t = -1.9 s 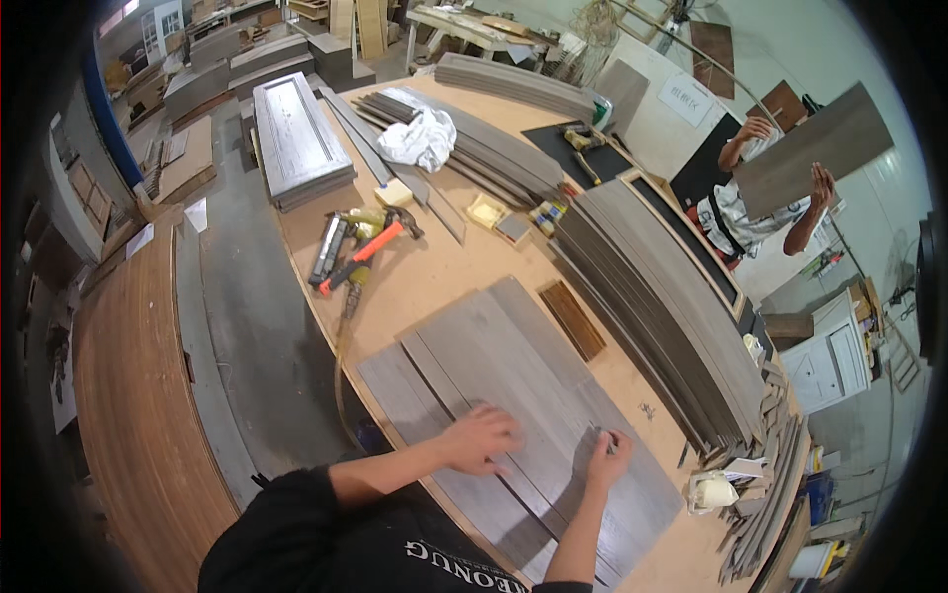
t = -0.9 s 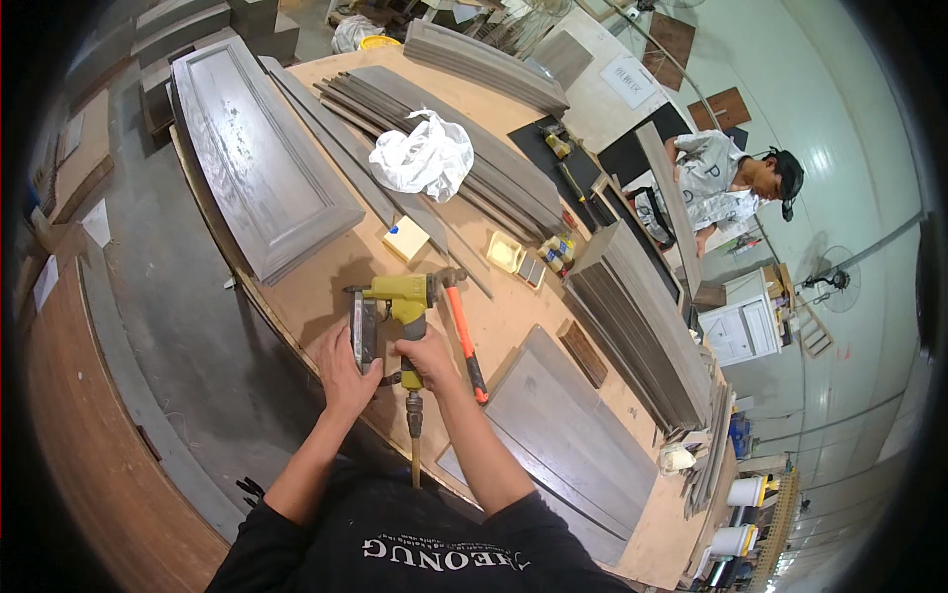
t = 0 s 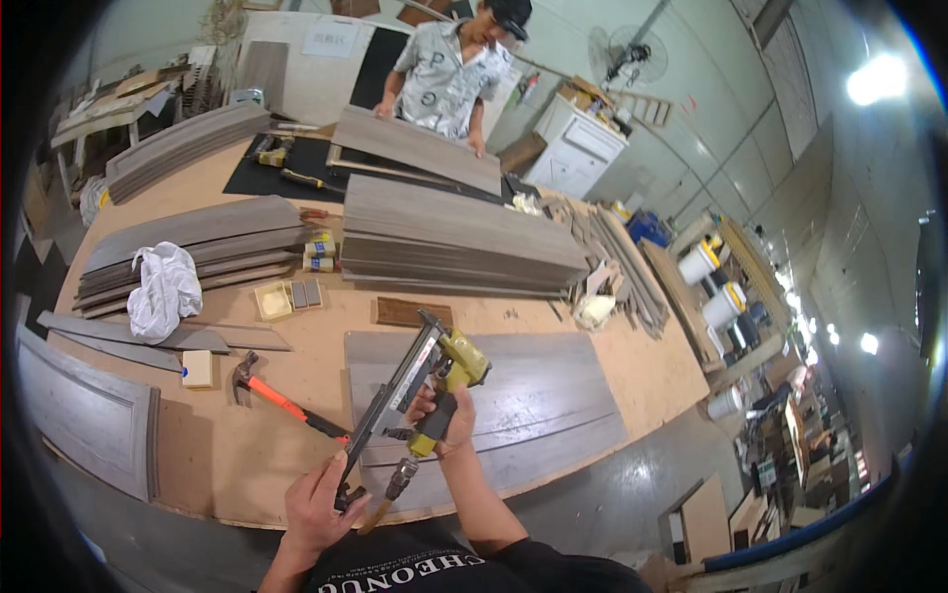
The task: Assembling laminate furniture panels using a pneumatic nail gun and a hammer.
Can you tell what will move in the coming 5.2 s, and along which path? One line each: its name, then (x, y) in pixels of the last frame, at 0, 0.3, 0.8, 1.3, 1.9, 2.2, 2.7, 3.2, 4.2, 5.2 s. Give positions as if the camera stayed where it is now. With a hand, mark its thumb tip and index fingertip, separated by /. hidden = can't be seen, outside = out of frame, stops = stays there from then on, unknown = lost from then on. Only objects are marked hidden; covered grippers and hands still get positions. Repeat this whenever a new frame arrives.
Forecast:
yellow pneumatic nail gun: (431, 385) (442, 396) (442, 407) (437, 406) (438, 406) (438, 404) (441, 404) (440, 404) (467, 414) (476, 414)
copper-colored strip of nails: hidden hidden hidden hidden hidden hidden hidden (276, 294) (285, 351) (278, 411)
left hand: (368, 497)/(339, 454) (313, 409)/(306, 386) (295, 325)/(289, 285) (289, 327)/(284, 292) (285, 324)/(279, 287) (279, 288)/(269, 291) (277, 286)/(267, 292) (274, 276)/(264, 281) (282, 320)/(284, 304) (267, 391)/(280, 374)
right hand: (463, 386)/(434, 386) (485, 396)/(460, 394) (485, 421)/(458, 406) (480, 419)/(465, 427) (480, 419)/(466, 431) (478, 418)/(466, 429) (476, 416)/(464, 429) (473, 417)/(462, 429) (522, 435)/(487, 413) (510, 428)/(479, 427)

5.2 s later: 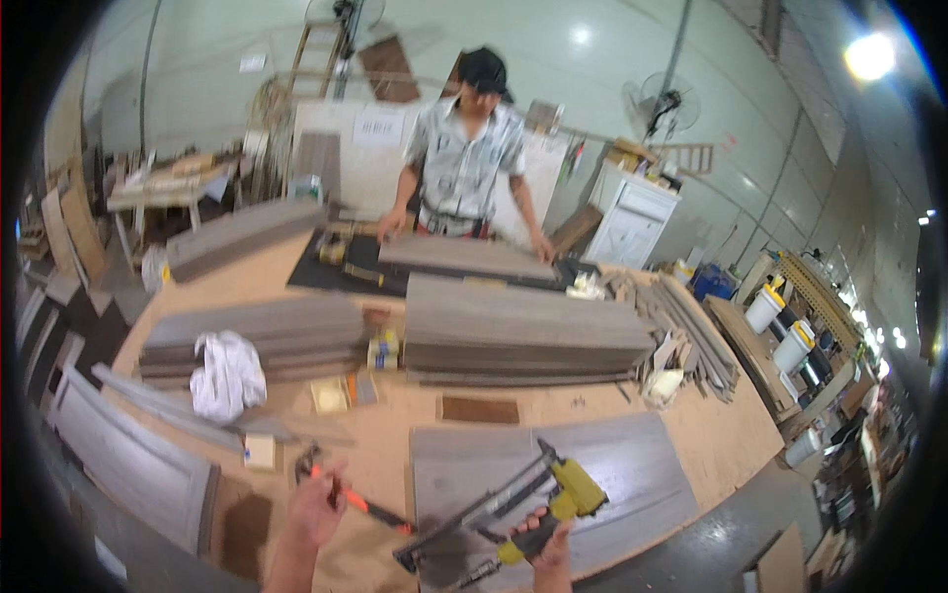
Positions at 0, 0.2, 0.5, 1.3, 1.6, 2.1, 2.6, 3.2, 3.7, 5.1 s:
yellow pneumatic nail gun: (533, 507) (528, 505) (522, 515) (477, 560) (487, 567) (495, 572) (490, 571) (489, 574) (486, 571) (488, 555)
copper-colored strip of nails: (335, 497) (324, 498) (325, 502) (347, 527) (363, 528) (376, 525) (406, 533) (441, 540) (502, 544) (480, 540)
left hand: (325, 478)/(338, 464) (322, 487)/(331, 470) (319, 490)/(334, 469) (332, 524)/(352, 500) (358, 531)/(367, 500) (378, 535)/(386, 521) (412, 541)/(427, 526) (441, 550)/(434, 516) (496, 548)/(495, 543) (461, 547)/(462, 541)
right hand: (569, 518)/(539, 517) (562, 511)/(542, 508) (561, 515)/(544, 524) (539, 552)/(505, 563) (552, 555)/(520, 567) (554, 560)/(523, 573) (544, 565)/(515, 577) (544, 569)/(518, 580) (533, 566)/(506, 579) (523, 561)/(500, 574)

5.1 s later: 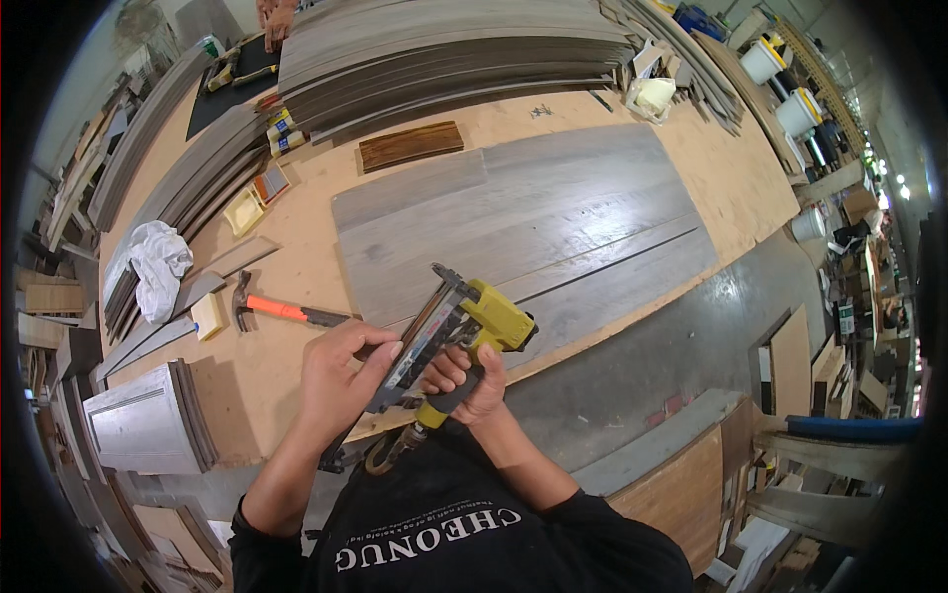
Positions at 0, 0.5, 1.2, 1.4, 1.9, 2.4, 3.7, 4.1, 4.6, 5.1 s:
yellow pneumatic nail gun: (444, 344) (441, 351) (448, 361) (449, 364) (452, 365) (458, 367) (455, 373) (453, 371) (455, 368) (452, 363)
copper-colored strip of nails: (415, 329) (409, 326) (388, 318) (409, 329) (431, 336) (432, 336) (389, 349) (417, 347) (429, 353) (434, 339)
left hand: (391, 346)/(392, 337) (382, 346)/(381, 347) (374, 344)/(363, 346) (393, 365)/(378, 358) (411, 365)/(399, 359) (411, 362)/(404, 345) (375, 331)/(376, 308) (415, 334)/(415, 301) (411, 369)/(411, 355) (418, 357)/(412, 351)
right hand: (492, 345)/(468, 369) (486, 353)/(467, 375) (498, 359)/(476, 378) (506, 364)/(482, 382) (508, 367)/(481, 383) (510, 367)/(486, 384) (513, 368)/(489, 386) (509, 368)/(484, 386) (510, 364)/(482, 381) (501, 362)/(476, 379)

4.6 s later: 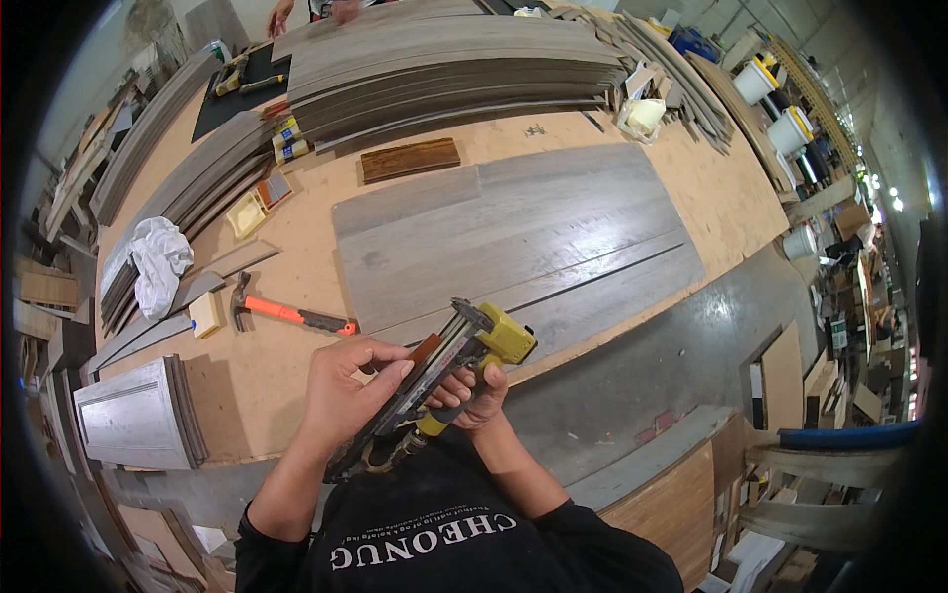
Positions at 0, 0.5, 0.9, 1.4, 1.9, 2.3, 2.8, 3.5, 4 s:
yellow pneumatic nail gun: (447, 371) (444, 366) (449, 364) (457, 357) (407, 370) (289, 368) (254, 389) stops
left hand: (406, 366)/(406, 353) (413, 354)/(408, 348) (427, 385)/(416, 338) (277, 406)/(293, 368) (272, 385)/(329, 358) (272, 425)/(262, 403) (292, 388)/(265, 371) (408, 360)/(368, 338) (410, 345)/(368, 332)
right hand: (500, 367)/(473, 384) (492, 364)/(467, 382) (497, 363)/(472, 380) (518, 348)/(493, 365) (442, 369)/(436, 392) (289, 374)/(294, 374) (416, 349)/(398, 308) (419, 242)/(410, 208) (413, 211)/(419, 201)

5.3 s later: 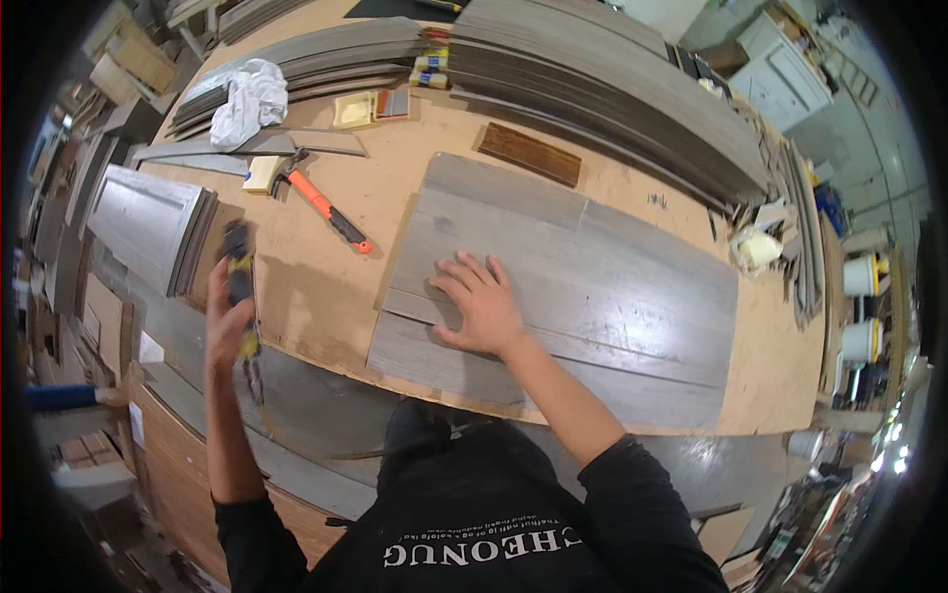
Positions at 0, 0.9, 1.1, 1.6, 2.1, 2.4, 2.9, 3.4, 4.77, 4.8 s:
yellow pneumatic nail gun: (239, 285) (337, 338) (336, 341) (333, 330) (333, 326) (346, 280) (351, 269) (364, 211) (371, 210) (374, 208)
left hand: (249, 293)/(235, 259) (349, 353)/(344, 352) (351, 352)/(345, 348) (348, 342)/(342, 344) (348, 338)/(339, 339) (365, 288)/(355, 294) (370, 271)/(361, 277) (385, 217)/(380, 214) (393, 210)/(388, 210) (396, 209)/(391, 209)

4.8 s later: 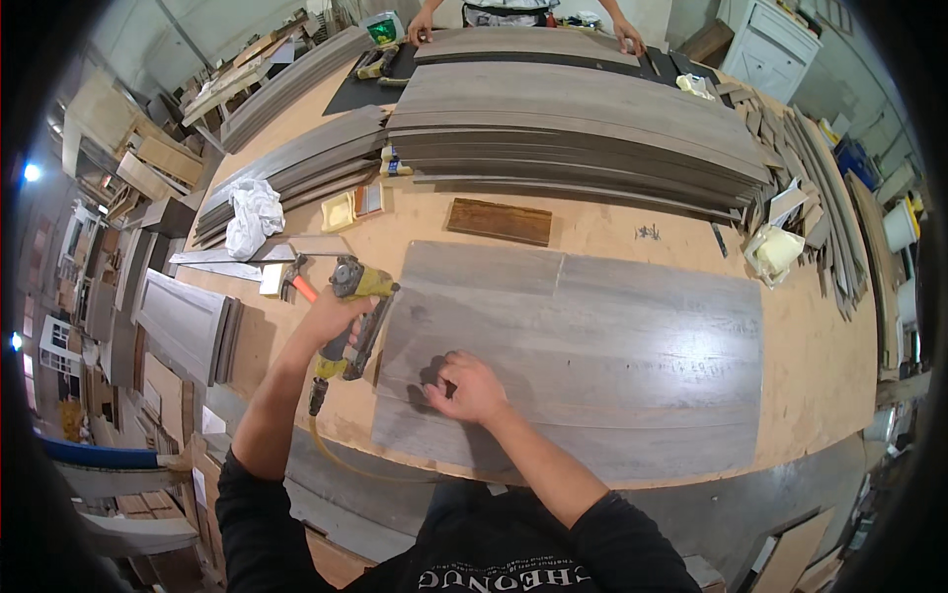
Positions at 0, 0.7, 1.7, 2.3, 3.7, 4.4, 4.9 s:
yellow pneumatic nail gun: (357, 302) (347, 373) (414, 403) (446, 414) (531, 444) (588, 440) (655, 438)
left hand: (373, 301)/(373, 300) (360, 385)/(357, 382) (426, 426)/(419, 409) (458, 439)/(446, 423) (556, 454)/(529, 444) (606, 455)/(580, 444) (668, 458)/(645, 445)
right hand: (430, 389)/(450, 391) (541, 415)/(537, 380) (672, 418)/(704, 379) (680, 417)/(702, 380) unknown

